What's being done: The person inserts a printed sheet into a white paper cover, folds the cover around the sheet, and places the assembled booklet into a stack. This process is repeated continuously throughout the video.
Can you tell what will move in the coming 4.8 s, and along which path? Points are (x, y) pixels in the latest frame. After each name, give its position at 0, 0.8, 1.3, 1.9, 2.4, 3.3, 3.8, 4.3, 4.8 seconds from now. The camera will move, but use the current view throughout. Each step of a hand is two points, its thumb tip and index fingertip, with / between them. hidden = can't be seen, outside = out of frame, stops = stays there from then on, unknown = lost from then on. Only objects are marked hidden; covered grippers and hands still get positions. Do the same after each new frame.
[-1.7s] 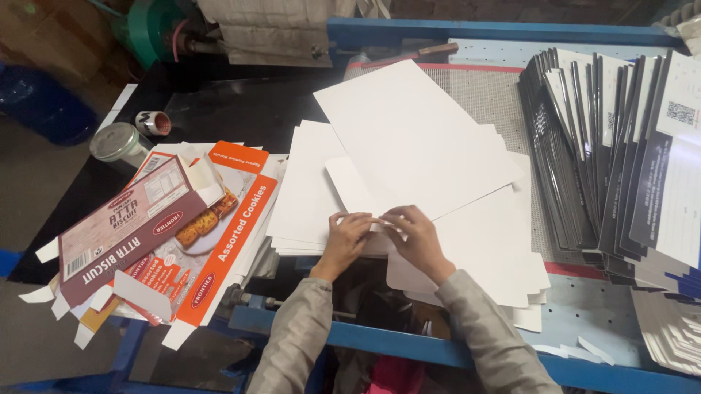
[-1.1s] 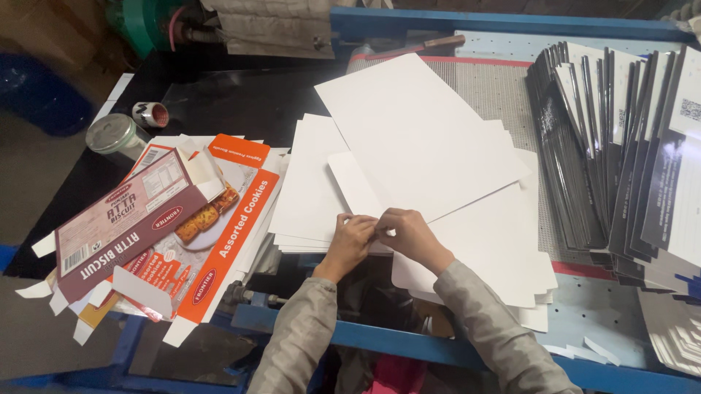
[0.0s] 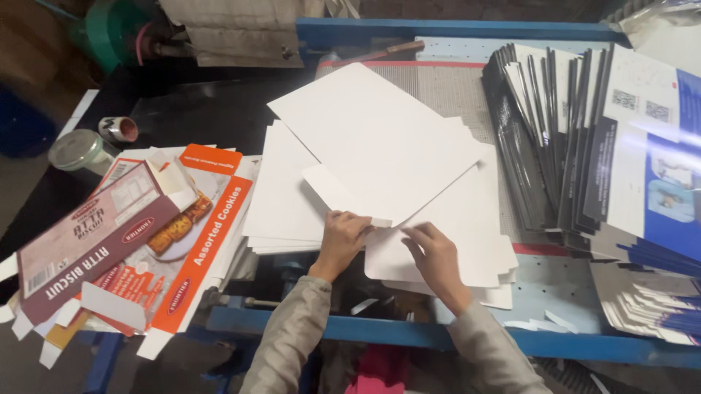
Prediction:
printed folder sheet with white inside: (372, 148) (377, 169) (372, 163) (385, 163) (384, 164) (398, 204) (482, 230) (650, 105) outside
printed folder sheet with white inside: (449, 213) (449, 213) (449, 213) (449, 213) (449, 213) (449, 213) (449, 213) (449, 213) (392, 199)
left hand: (373, 229)/(371, 223) (390, 216)/(387, 192) (383, 220)/(390, 199) (447, 230)/(452, 213) (442, 217)/(441, 188) (448, 314)/(443, 257) (368, 237)/(388, 222) (440, 73)/(450, 84) (423, 314)/(439, 236)
right hand: (404, 247)/(403, 236) (475, 231)/(480, 233) (380, 204)/(395, 173) (443, 191)/(464, 163) (431, 217)/(446, 184) (459, 302)/(449, 270) (539, 289)/(540, 278) (577, 249)/(557, 232) (658, 246)/(647, 205)

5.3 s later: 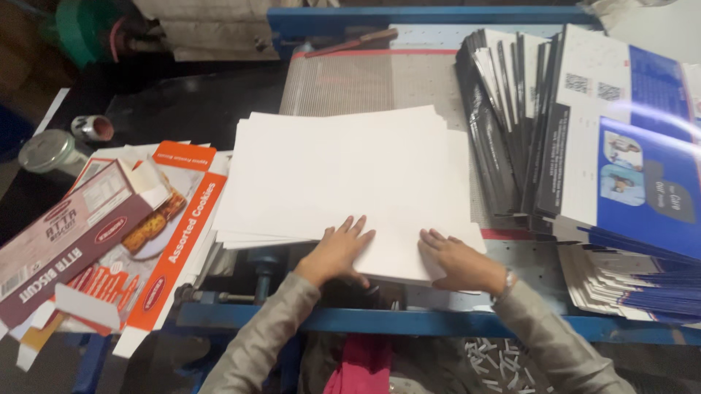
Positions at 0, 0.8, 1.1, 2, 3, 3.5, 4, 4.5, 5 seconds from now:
printed folder sheet with white inside: (340, 186) (325, 190) (315, 178) (348, 137) (347, 134) (337, 134) (326, 136) (326, 139) (304, 163)
left hand: (364, 287)/(372, 231) (398, 219)/(395, 197) (342, 207)/(327, 187) (296, 210)/(298, 200) (321, 228)/(325, 217) (321, 222)/(324, 215) (321, 220)/(321, 219) (323, 212)/(321, 210) (350, 226)/(347, 221)
right hand: (435, 289)/(419, 242) (401, 235)/(400, 207) (405, 223)/(403, 198) (331, 233)/(320, 231) (332, 214)/(333, 212) (320, 217)/(319, 214) (323, 215)/(320, 210) (360, 220)/(364, 215) (366, 222)/(367, 221)

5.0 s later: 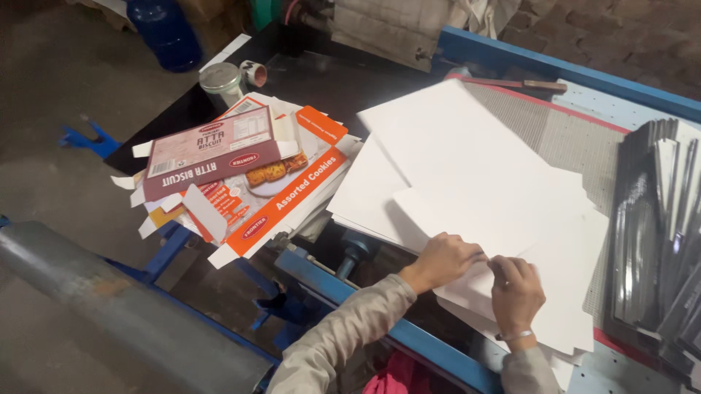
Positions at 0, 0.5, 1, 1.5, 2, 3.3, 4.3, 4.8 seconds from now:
printed folder sheet with white inside: (466, 181) (433, 184) (422, 189) (415, 181) (430, 176) (453, 199) (458, 233) (581, 107)
left hand: (477, 260)/(475, 254) (449, 231)/(453, 209) (446, 240)/(453, 225) (494, 250)/(504, 226) (504, 246)/(513, 228) (530, 309)/(521, 294) (524, 305)/(516, 289) (462, 135)/(464, 140)
right hand: (494, 264)/(496, 264) (529, 272)/(538, 275) (470, 230)/(496, 203) (495, 269)/(523, 246) (516, 222)/(535, 195) (519, 311)/(536, 302) (574, 293)/(573, 292) outside

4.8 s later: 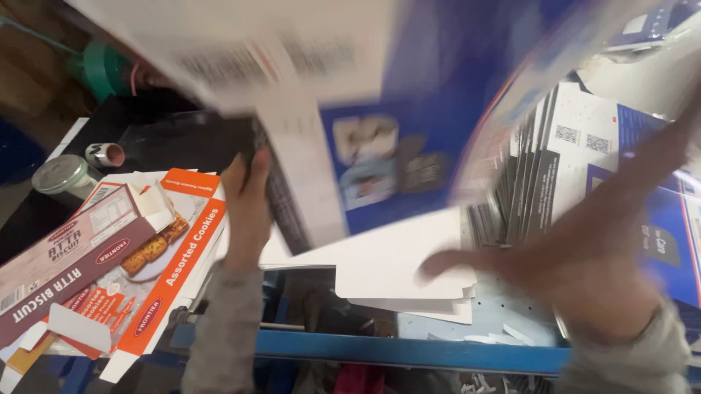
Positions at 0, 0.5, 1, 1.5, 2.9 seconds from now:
printed folder sheet with white inside: (367, 98) (653, 137) (632, 171) (617, 184) (617, 184)
printed folder sheet with white inside: (378, 250) (378, 250) (378, 250) (389, 160) (345, 230)
left hand: (270, 156)/(278, 159) (491, 240)/(471, 196) (418, 331)/(422, 313) (410, 323)/(402, 264) (365, 279)/(357, 275)
right hand: (478, 216)/(500, 168) (611, 243)/(604, 213) (566, 247)/(567, 202) (440, 315)/(432, 257) (451, 267)/(476, 257)

